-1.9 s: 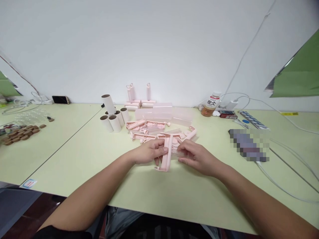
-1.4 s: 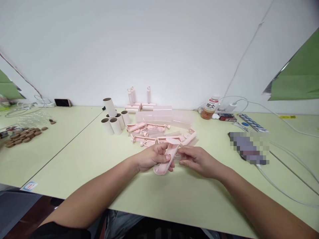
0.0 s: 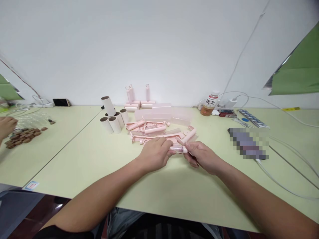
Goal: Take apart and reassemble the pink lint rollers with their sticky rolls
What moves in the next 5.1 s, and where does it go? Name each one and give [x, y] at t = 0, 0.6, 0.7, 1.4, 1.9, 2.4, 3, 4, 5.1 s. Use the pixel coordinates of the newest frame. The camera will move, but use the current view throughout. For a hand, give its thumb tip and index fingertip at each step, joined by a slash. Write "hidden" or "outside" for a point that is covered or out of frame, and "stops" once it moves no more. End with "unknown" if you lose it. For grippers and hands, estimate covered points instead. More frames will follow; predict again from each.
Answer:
clear handle tube: [175, 149] [152, 126] [149, 126] hidden hidden hidden hidden hidden hidden
pink heart-loop handle cap: [186, 150] [188, 143] [182, 147] [175, 158] [170, 160] stops
pink roller frame: hidden hidden hidden hidden hidden hidden hidden [175, 135] [181, 141]
translucent pink roller cover: hidden hidden hidden hidden hidden hidden hidden [192, 135] [176, 125]
left hand: [175, 151]/[171, 147] [151, 129]/[151, 127] [149, 130]/[147, 123] [149, 133]/[148, 124] [153, 138]/[155, 131] [135, 90]/[135, 83] [127, 89]/[128, 86] [154, 137]/[159, 132] [171, 142]/[161, 147]
right hand: [184, 142]/[189, 159] [187, 140]/[188, 142] [180, 147]/[181, 147] [177, 162]/[173, 161] [172, 160]/[171, 164] [171, 174]/[170, 178] [178, 160]/[175, 163] [189, 139]/[189, 131] [192, 138]/[188, 139]

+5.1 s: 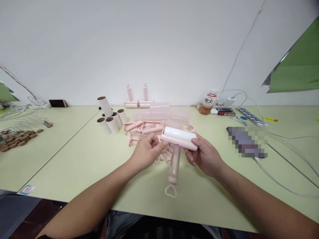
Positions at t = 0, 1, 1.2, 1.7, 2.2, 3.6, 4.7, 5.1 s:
pink roller frame: [178, 142] [174, 158] [174, 156] [192, 164] [192, 164] [192, 164] [198, 159] [194, 156]
clear handle tube: [175, 161] [181, 178] [182, 176] [209, 168] hidden hidden [220, 172] [205, 158]
pink heart-loop handle cap: [171, 187] [186, 202] [188, 198] [228, 182] hidden hidden [239, 185] [231, 174]
white sticky roll: [179, 135] [174, 145] [174, 142] [169, 138] [172, 139] [102, 120] [100, 112] [102, 111]
pink round end disc: hidden hidden hidden [184, 139] [186, 134] [181, 157] stops
left hand: [169, 143]/[159, 148] [170, 146]/[161, 142] [168, 139]/[164, 138] [166, 139]/[154, 133] [172, 148]/[156, 142] [106, 116]/[103, 118] [103, 105]/[96, 103] [123, 114]/[120, 112]
right hand: [190, 138]/[187, 139] [181, 141]/[175, 142] [180, 145]/[177, 139] [189, 141]/[185, 141] [185, 140]/[183, 134] [181, 143]/[183, 140] [207, 167]/[214, 164] [204, 166]/[210, 163]

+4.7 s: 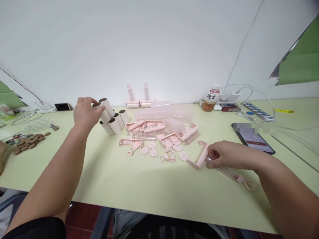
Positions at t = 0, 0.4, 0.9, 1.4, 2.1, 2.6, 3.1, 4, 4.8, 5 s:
pink roller frame: [201, 157] [197, 154] [183, 155] [183, 159] [153, 113] [156, 121] [154, 122] stops
clear handle tube: [225, 170] [209, 156] [198, 154] [201, 159] [193, 150] [193, 150] [187, 155] [166, 136] hidden hidden
pink heart-loop handle cap: [245, 183] [236, 172] hidden hidden hidden hidden hidden [193, 147] [186, 148] [186, 148]
left hand: [104, 107]/[98, 104] [124, 115]/[120, 112] [192, 155]/[186, 154] [190, 158]/[184, 155] [152, 116]/[152, 118] [154, 121]/[157, 120] [184, 156]/[187, 147] [166, 138]/[165, 140] [123, 112]/[119, 105] [123, 120]/[120, 115]
right hand: [211, 165]/[218, 162] [208, 164]/[214, 161] [187, 160]/[183, 154] [194, 168]/[187, 162] [188, 155]/[196, 156] [187, 155]/[192, 155] [185, 158]/[185, 158] [189, 141]/[194, 151] [188, 146]/[186, 145] [188, 146]/[185, 145]

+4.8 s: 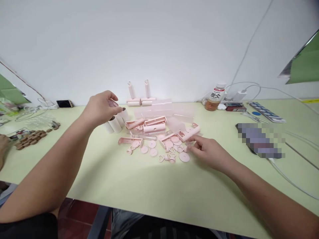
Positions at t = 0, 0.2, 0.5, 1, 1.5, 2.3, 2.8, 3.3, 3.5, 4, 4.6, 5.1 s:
pink roller frame: [148, 100] [148, 100] [148, 100] [148, 100] [148, 100] [159, 101] [174, 104] [193, 131] [201, 142] [210, 133] [186, 138] [191, 158]
clear handle tube: [148, 91] [148, 91] [148, 91] [148, 91] [148, 91] [158, 87] [171, 82] [211, 127] [229, 146] [242, 138] [213, 146] [202, 175]
pink heart-loop handle cap: [147, 82] [147, 82] [147, 82] [147, 82] [147, 82] [156, 73] [170, 60] [249, 148] [286, 157] [296, 147] [250, 158] [217, 193]
white sticky roll: hidden hidden hidden hidden hidden hidden [171, 114] [184, 133] [189, 140] [198, 131] [177, 134] [183, 149]
translucent pink roller cover: hidden hidden hidden hidden hidden hidden [169, 115] [186, 167] [185, 142] [163, 130] [158, 135] [158, 135]
left hand: [122, 110]/[118, 103] [123, 119]/[120, 113] [129, 133]/[131, 128] [136, 134]/[136, 133] [129, 93]/[130, 87] [144, 84]/[145, 84] [173, 54]/[180, 56] [226, 134]/[240, 122] [196, 136]/[184, 107] [160, 136]/[169, 122] [181, 137]/[177, 129] [188, 165]/[187, 145]
right hand: [189, 147]/[186, 145] [189, 147]/[186, 145] [188, 147]/[186, 145] [191, 147]/[187, 146] [188, 148]/[186, 149] [185, 149]/[184, 152] [203, 136]/[204, 121] [196, 143]/[188, 129] [208, 143]/[202, 121] [218, 126]/[218, 115] [191, 144]/[193, 122] [197, 150]/[197, 140]

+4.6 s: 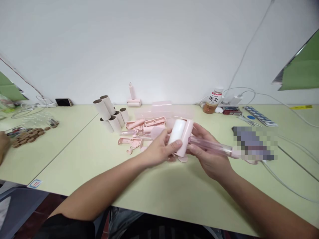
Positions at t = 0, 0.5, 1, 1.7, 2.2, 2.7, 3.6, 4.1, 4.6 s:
pink roller frame: [185, 138] [190, 157] [207, 164] [196, 165] stops
clear handle tube: [210, 146] [199, 173] [213, 186] [218, 177] stops
pink heart-loop handle cap: [244, 157] [213, 189] [231, 210] [244, 198] stops
white sticky roll: [176, 134] [181, 149] [192, 154] [172, 134] [174, 139] [175, 139] [177, 141] [183, 134] [182, 138]
left hand: [180, 138]/[176, 130] [186, 164]/[186, 146] [198, 166]/[194, 150] [179, 143]/[169, 132] [175, 145]/[157, 134] [176, 146]/[158, 136] [176, 146]/[162, 136] [163, 144]/[154, 138] [166, 150]/[159, 145]
right hand: [190, 144]/[191, 123] [195, 149]/[195, 140] [203, 155]/[208, 145] [204, 152]/[200, 150] [197, 138]/[194, 132] [190, 144]/[184, 132] [187, 142]/[188, 138] [192, 136]/[195, 132] [190, 137]/[194, 133]

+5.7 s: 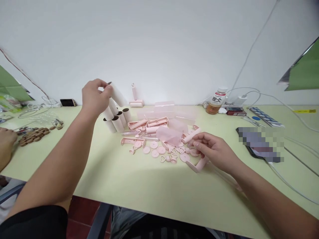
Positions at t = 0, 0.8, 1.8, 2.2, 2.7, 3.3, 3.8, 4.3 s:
pink roller frame: [201, 164] [201, 164] [200, 153] [187, 163] [186, 163] [158, 134] [162, 144] hidden
clear handle tube: [224, 178] [224, 178] [210, 154] [199, 160] [201, 162] [203, 147] [191, 153] [180, 148]
pink heart-loop handle cap: [250, 201] [250, 201] hidden hidden hidden hidden hidden [199, 153]
white sticky roll: [117, 95] [120, 104] stops
left hand: [110, 87]/[109, 90] [121, 96]/[119, 99] [187, 150]/[185, 156] [195, 159]/[189, 159] [193, 160]/[189, 157] [160, 141]/[159, 142] [155, 145]/[163, 141] [173, 148]/[173, 144]
right hand: [191, 142]/[192, 143] [193, 141]/[193, 143] [204, 160]/[205, 159] [190, 167]/[184, 161] [193, 169]/[189, 167] [198, 153]/[196, 148] [193, 157]/[184, 146] [187, 154]/[183, 153]

